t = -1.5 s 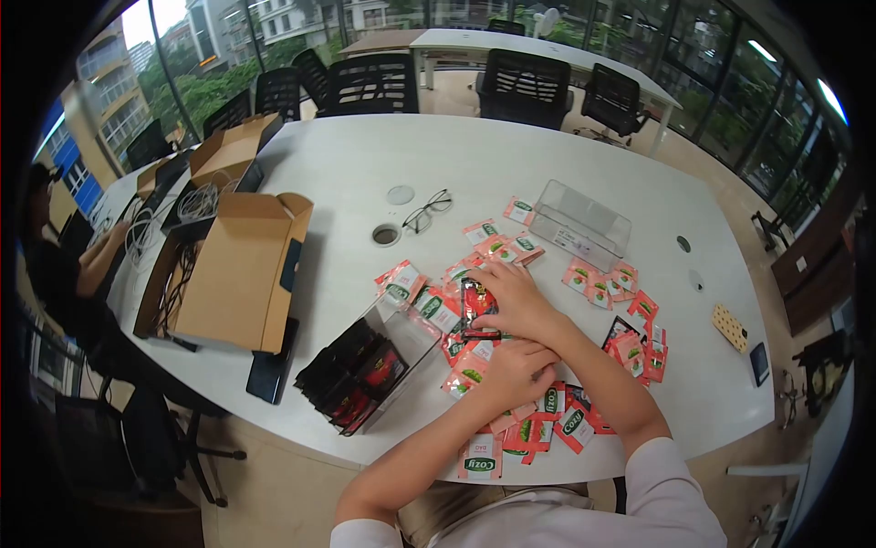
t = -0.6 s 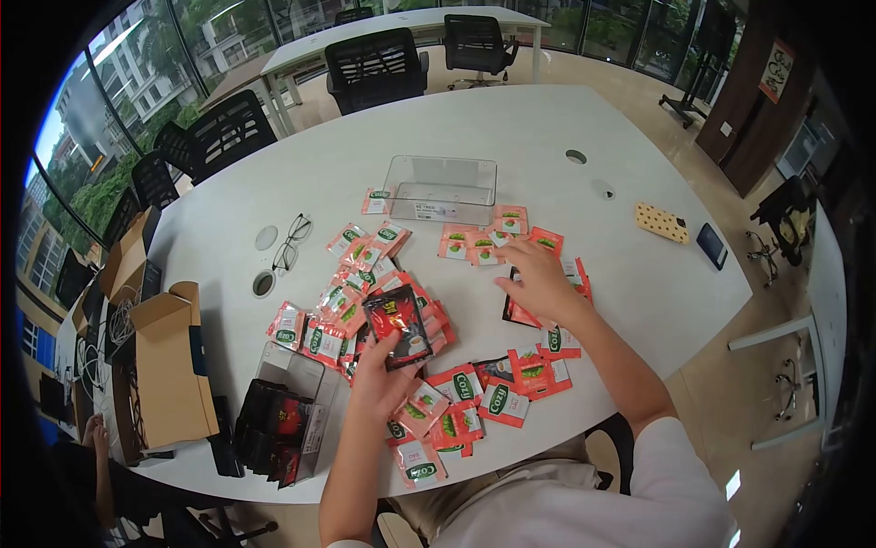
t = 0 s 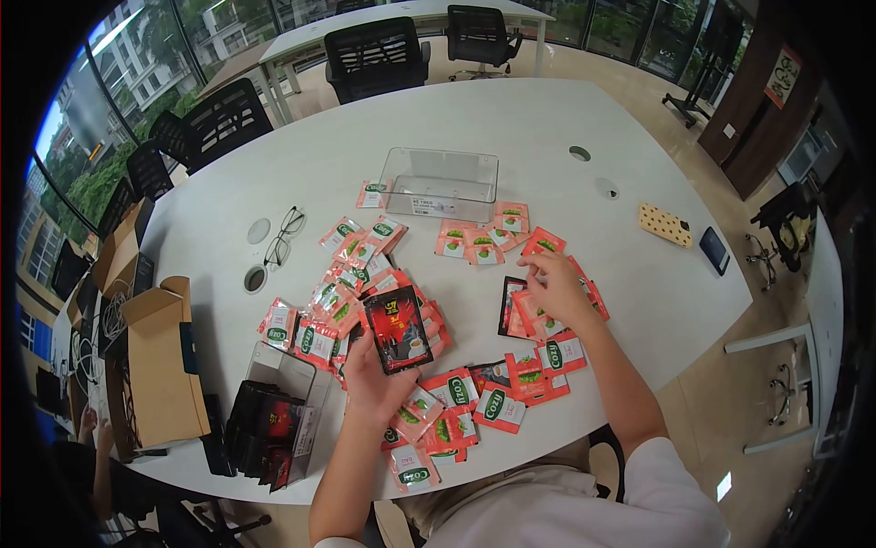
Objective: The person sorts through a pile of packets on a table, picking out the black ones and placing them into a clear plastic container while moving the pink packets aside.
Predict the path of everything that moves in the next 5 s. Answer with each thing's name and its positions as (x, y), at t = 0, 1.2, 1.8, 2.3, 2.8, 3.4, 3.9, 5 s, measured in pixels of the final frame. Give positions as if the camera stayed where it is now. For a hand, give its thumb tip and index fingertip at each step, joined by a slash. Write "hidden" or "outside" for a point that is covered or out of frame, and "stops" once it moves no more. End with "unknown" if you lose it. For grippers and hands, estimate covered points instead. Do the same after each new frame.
stack of black coffee packets: (397, 329) (387, 332) (393, 338) (416, 342) (414, 340) (405, 337) (404, 337) (412, 333)
black and red coffee packet: (517, 307) (429, 327) (399, 339) (415, 342) (415, 339) (407, 336) (407, 335) (421, 325)
black and red coffee packet: hidden hidden hidden hidden hidden (552, 311) (546, 309) (485, 301)
pink strawberry tea packet: (539, 316) (546, 315) (546, 315) (546, 315) (534, 313) (471, 334) (471, 334) hidden
pink tea packet: hidden (525, 306) (525, 306) (525, 306) (518, 303) (460, 307) (460, 307) hidden
left hand: (367, 329)/(406, 301) (386, 335)/(405, 314) (379, 327)/(409, 314) (409, 342)/(434, 327) (411, 342)/(432, 321) (401, 338)/(424, 315) (401, 338)/(425, 316) (411, 336)/(423, 318)
right hand: (528, 280)/(524, 265) (455, 345)/(449, 334) (426, 397)/(440, 386) (424, 392)/(437, 380) (505, 325)/(520, 306) (542, 329)/(547, 299) (532, 331)/(541, 314) (488, 333)/(476, 307)

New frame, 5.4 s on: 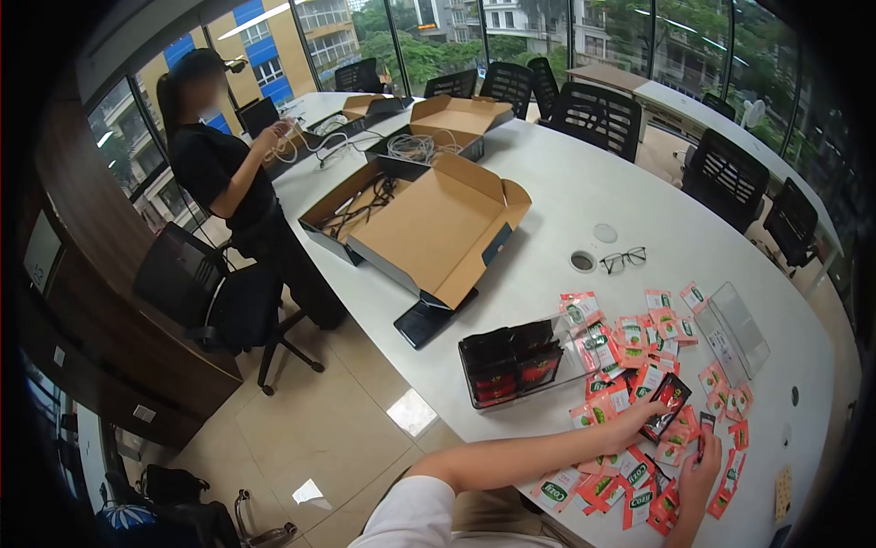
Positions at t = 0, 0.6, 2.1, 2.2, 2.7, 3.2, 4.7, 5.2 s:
stack of black coffee packets: (665, 406) (664, 406) (661, 421) (664, 419) (664, 414) (678, 409) (681, 394) (673, 377)
black and red coffee packet: (705, 434) (702, 451) (662, 423) (665, 422) (666, 417) (680, 412) (684, 402) (677, 385)
left hand: (666, 407)/(676, 400) (668, 402)/(677, 407) (668, 398)/(682, 409) (668, 392)/(686, 406) (670, 389)/(686, 404) (672, 427)/(682, 396) (668, 418)/(676, 390) (657, 396)/(666, 376)
right hand: (698, 459)/(706, 431) (733, 435)/(753, 411) (645, 451)/(687, 385) (643, 450)/(691, 383) (646, 441)/(691, 380) (663, 433)/(700, 380) (697, 407)/(713, 395) (678, 407)/(671, 411)

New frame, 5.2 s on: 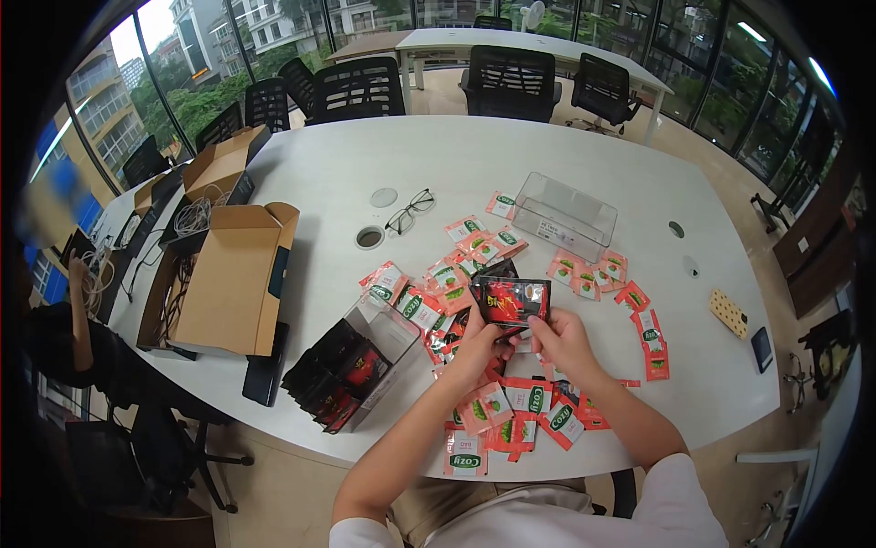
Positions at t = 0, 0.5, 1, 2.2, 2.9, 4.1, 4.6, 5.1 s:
stack of black coffee packets: (506, 297) (509, 294) (514, 306) (514, 295) (504, 291) (450, 298) (463, 306) (455, 303)
black and red coffee packet: (516, 301) (520, 298) (519, 311) (382, 348) (364, 371) stops
pink Cozy tea packet: hidden hidden hidden hidden hidden hidden (518, 274) (568, 274)
left hand: (500, 324)/(500, 299) (498, 321)/(497, 293) (501, 323)/(498, 289) (511, 323)/(502, 297) (506, 316)/(502, 291) (453, 293)/(469, 281) (451, 284)/(478, 285) (449, 289)/(475, 286)
right hand: (531, 321)/(527, 328) (528, 318)/(514, 357) (503, 360)/(514, 380) (397, 356)/(393, 341) (388, 361)/(379, 348) (516, 335)/(517, 297) (533, 307)/(529, 289) (495, 290)/(489, 277)

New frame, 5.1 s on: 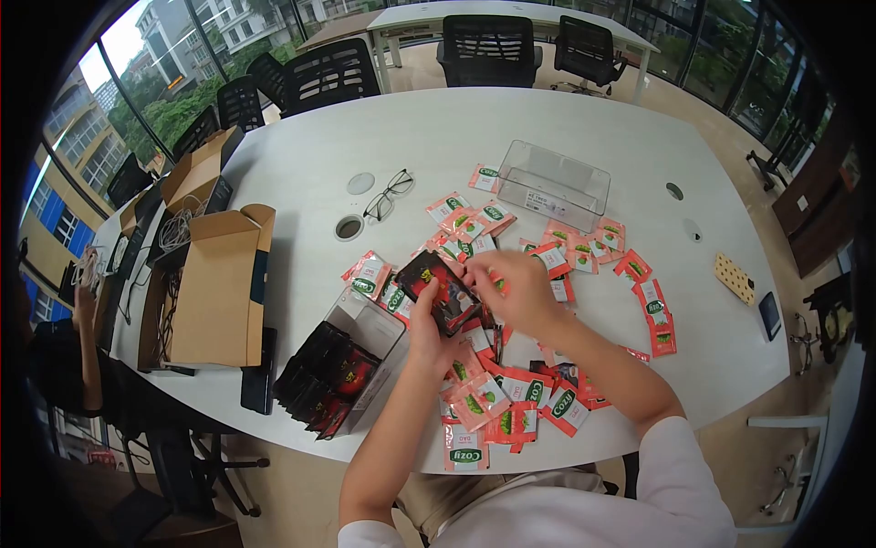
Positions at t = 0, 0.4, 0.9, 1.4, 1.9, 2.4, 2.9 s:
black and red coffee packet: hidden (469, 281) (484, 247) (450, 303) (440, 303) stops
black and red coffee packet: hidden hidden hidden hidden (470, 252) (480, 251) (478, 231)
right hand: (479, 276)/(471, 263) (470, 290)/(449, 261) (501, 250)/(498, 235) (471, 300)/(470, 284) (493, 278)/(491, 256) (496, 273)/(492, 233) (491, 241)/(489, 225)

